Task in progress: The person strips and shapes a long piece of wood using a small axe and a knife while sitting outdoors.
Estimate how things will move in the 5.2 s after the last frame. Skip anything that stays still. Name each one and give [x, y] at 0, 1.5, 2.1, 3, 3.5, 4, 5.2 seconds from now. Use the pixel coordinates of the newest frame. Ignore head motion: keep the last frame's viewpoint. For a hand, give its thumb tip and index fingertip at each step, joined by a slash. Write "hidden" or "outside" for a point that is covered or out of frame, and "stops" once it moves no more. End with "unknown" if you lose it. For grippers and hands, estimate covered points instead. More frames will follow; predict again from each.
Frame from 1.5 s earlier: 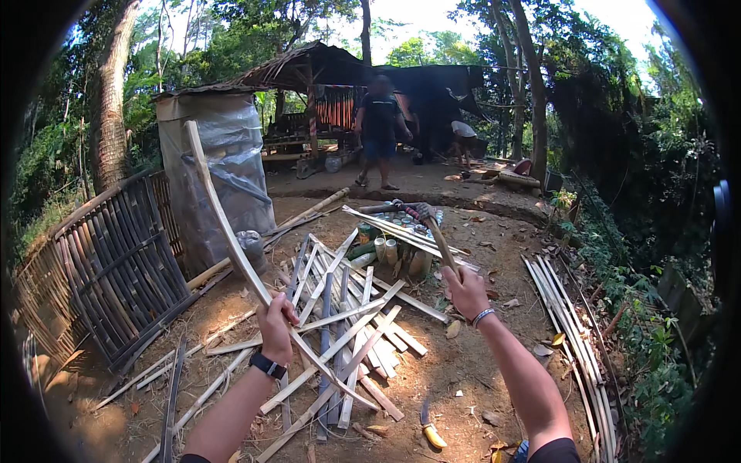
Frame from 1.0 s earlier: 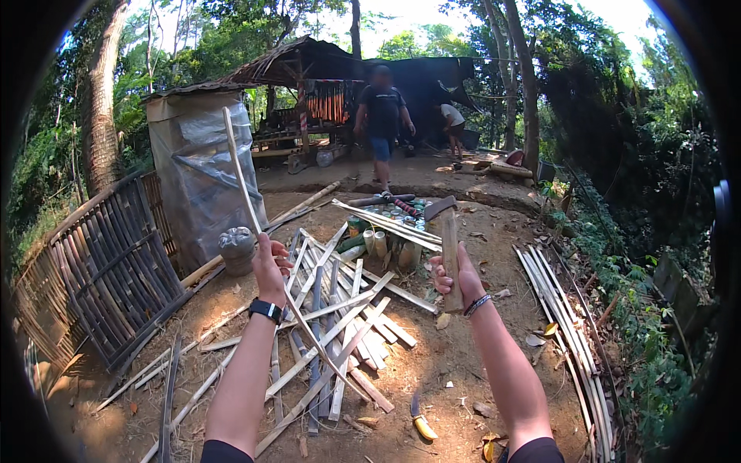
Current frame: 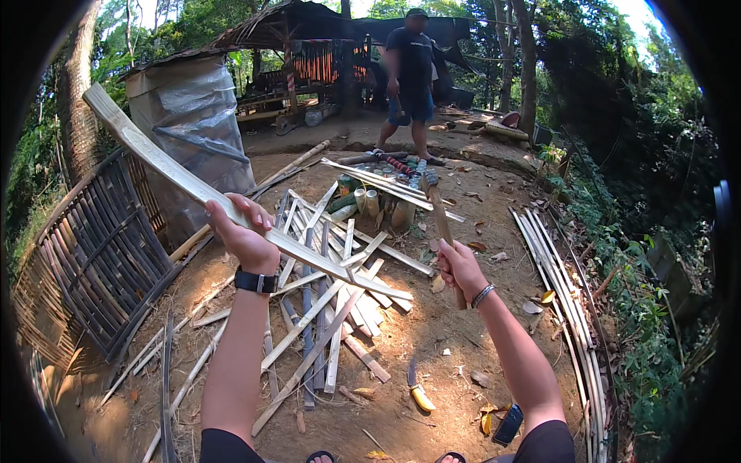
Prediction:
long pale bamboo strip: [252, 226] [263, 254] [266, 241] [289, 264] [322, 259] [330, 262] [333, 260]
small wooden-handled axe: [443, 229] [379, 338] [401, 299] [372, 346] [387, 331] [410, 327] [406, 326]
left hand: [205, 204]/[242, 208] [222, 135]/[242, 158] [224, 144]/[243, 165] [266, 205]/[274, 211] [321, 209]/[324, 228] [317, 208]/[316, 228] [321, 207]/[327, 212]
right hand: [441, 241]/[442, 257] [379, 355]/[387, 357] [391, 333]/[396, 336] [372, 366]/[377, 365] [385, 360]/[391, 358] [409, 345]/[399, 348] [394, 353]/[399, 349]

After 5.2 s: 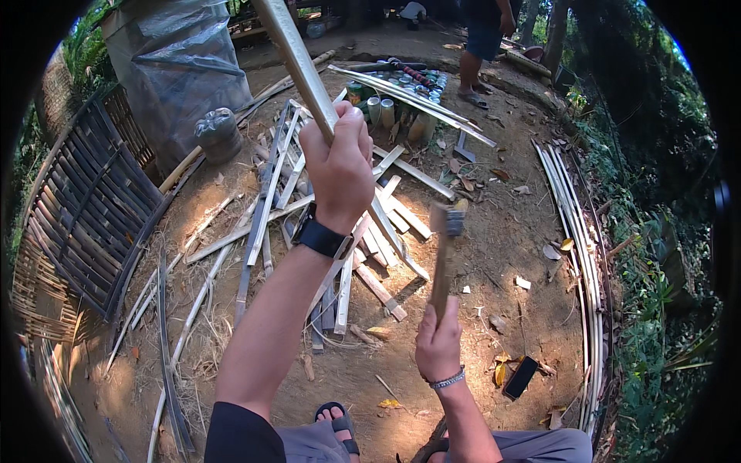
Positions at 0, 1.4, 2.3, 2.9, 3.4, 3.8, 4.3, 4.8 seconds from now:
long pale bamboo strip: [366, 188] [384, 179] [400, 179] [388, 175] [400, 183] [405, 181] [294, 182] [304, 178]
small wooden-handled axe: [443, 272] [461, 272] [475, 284] [445, 296] [456, 296] [445, 311] [409, 293] [387, 295]
left hand: [350, 107]/[359, 115] [386, 104]/[390, 125] [405, 95]/[405, 121] [388, 106]/[393, 123] [403, 101]/[405, 123] [403, 98]/[407, 122] [265, 97]/[271, 118] [278, 91]/[280, 112]
right hand: [429, 306]/[432, 299] [451, 307]/[445, 310] [443, 329]/[444, 327] [436, 326]/[436, 329] [441, 329]/[438, 334] [434, 326]/[434, 333] [409, 318]/[401, 320] [392, 310]/[389, 311]

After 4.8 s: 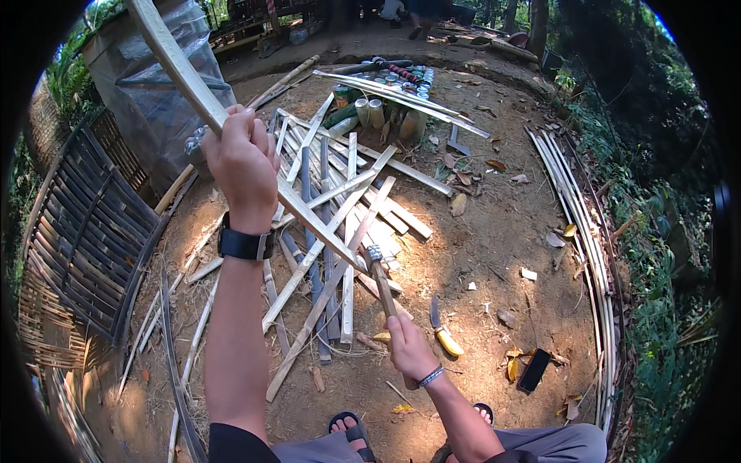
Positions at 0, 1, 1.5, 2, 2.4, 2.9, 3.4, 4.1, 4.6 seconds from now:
long pale bamboo strip: [281, 191] [295, 192] [300, 190] [304, 184] [286, 199] [278, 208] [282, 200] [286, 202] [258, 229]
small wooden-handled axe: [387, 301] [386, 293] [398, 285] [418, 298] [400, 295] [403, 298] [404, 296] [392, 293] [393, 289]
left hand: [244, 102]/[248, 124] [263, 95]/[272, 127] [271, 86]/[273, 118] [273, 81]/[275, 113] [238, 110]/[232, 147] [242, 122]/[240, 153] [250, 117]/[248, 145] [235, 113]/[232, 147] [176, 167]/[174, 187]
right hand: [393, 317]/[390, 317] [389, 317]/[390, 327] [402, 305]/[395, 317] [419, 310]/[413, 323] [406, 319]/[391, 327] [406, 318]/[391, 330] [407, 320]/[391, 330] [392, 324]/[374, 334] [403, 315]/[385, 325]

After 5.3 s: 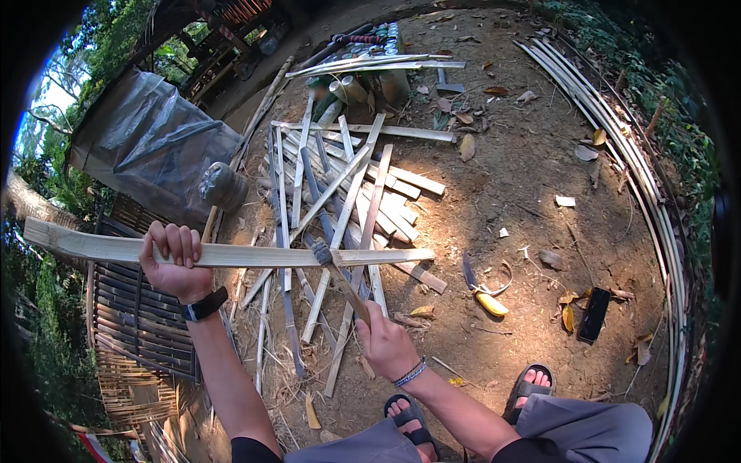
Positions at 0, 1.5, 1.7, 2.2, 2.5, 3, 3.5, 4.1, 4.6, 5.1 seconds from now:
long pale bamboo strip: [241, 256] [252, 254] [255, 250] [242, 257] [224, 277] [212, 289] [176, 312] [158, 327] [193, 326] [345, 351]
small wooden-handled axe: [351, 295] [403, 283] [438, 275] [424, 272] [438, 297] [446, 302] stops
knife with yellow handle: [477, 289] [477, 289] [477, 289] [477, 289] [477, 289] [473, 281] [434, 258] [509, 269] [519, 259] [494, 314]
left hand: [145, 232]/[161, 252] [149, 225]/[161, 248] [151, 219]/[162, 244] [148, 236]/[162, 254] [103, 244]/[114, 264] [73, 260]/[87, 282] [72, 275]/[93, 301] [72, 283]/[91, 305] [93, 300]/[121, 322] [201, 384]/[232, 391]
right hand: [362, 322]/[371, 307] [413, 301]/[422, 296] [433, 291]/[440, 289] [431, 288]/[444, 287] [446, 306]/[457, 296] [474, 296]/[486, 291] [431, 283]/[432, 251] [507, 263]/[518, 256] [522, 265]/[535, 257] [483, 325]/[486, 298]

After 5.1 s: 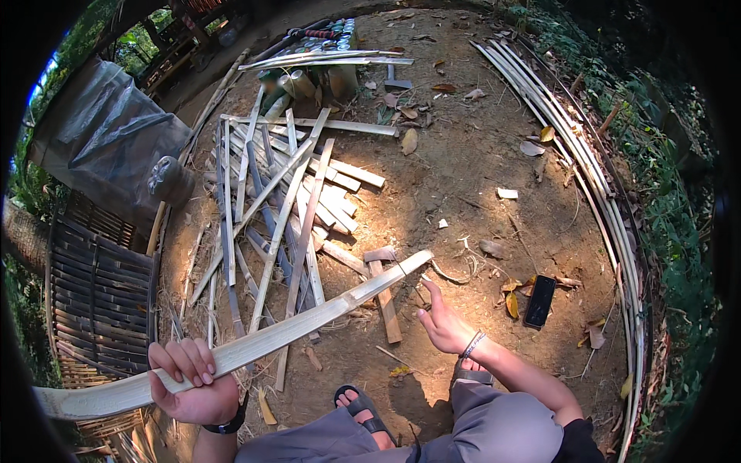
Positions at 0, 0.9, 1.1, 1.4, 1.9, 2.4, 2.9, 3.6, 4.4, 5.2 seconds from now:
long pale bamboo strip: [273, 338] [277, 329] [277, 329] [271, 327] [273, 329] [271, 329] [274, 326] [276, 323] hidden [278, 324]
knife with yellow handle: [426, 301] [386, 282] [394, 275] [386, 279] [379, 282] [375, 285] [385, 275] [441, 280] [444, 258] [383, 282]
left hand: [144, 374]/[173, 382] [136, 345]/[156, 365] [138, 344]/[157, 365] [136, 338]/[153, 359] [135, 340]/[153, 360] [135, 338]/[151, 357] stops
right hand: [417, 313]/[419, 286] [395, 314]/[384, 287] [397, 311]/[385, 286] [391, 309]/[382, 283] [393, 308]/[379, 286] [392, 305]/[380, 284] [395, 295]/[391, 269] [443, 293]/[457, 282] [443, 278]/[448, 255] [393, 309]/[384, 285]

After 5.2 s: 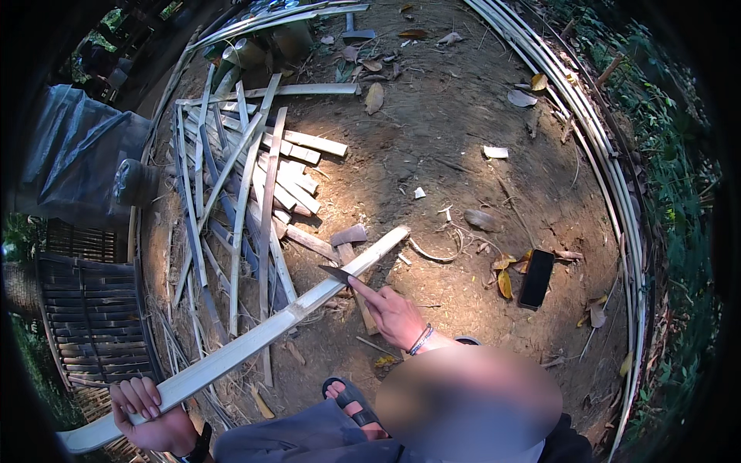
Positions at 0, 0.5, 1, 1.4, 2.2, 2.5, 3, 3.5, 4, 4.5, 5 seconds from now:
knife with yellow handle: [353, 281] [365, 276] [353, 277] [362, 266] [386, 248] [382, 252] [407, 237] [391, 250] [352, 281] [367, 275] [380, 256]
right hand: [371, 304]/[358, 278] [379, 293]/[368, 269] [376, 293]/[361, 269] [382, 279]/[369, 258] [392, 269]/[379, 247] [396, 270]/[382, 250] [418, 255]/[410, 234] [388, 282]/[377, 260] [377, 298]/[362, 275] [385, 299]/[367, 270] [387, 287]/[373, 261]

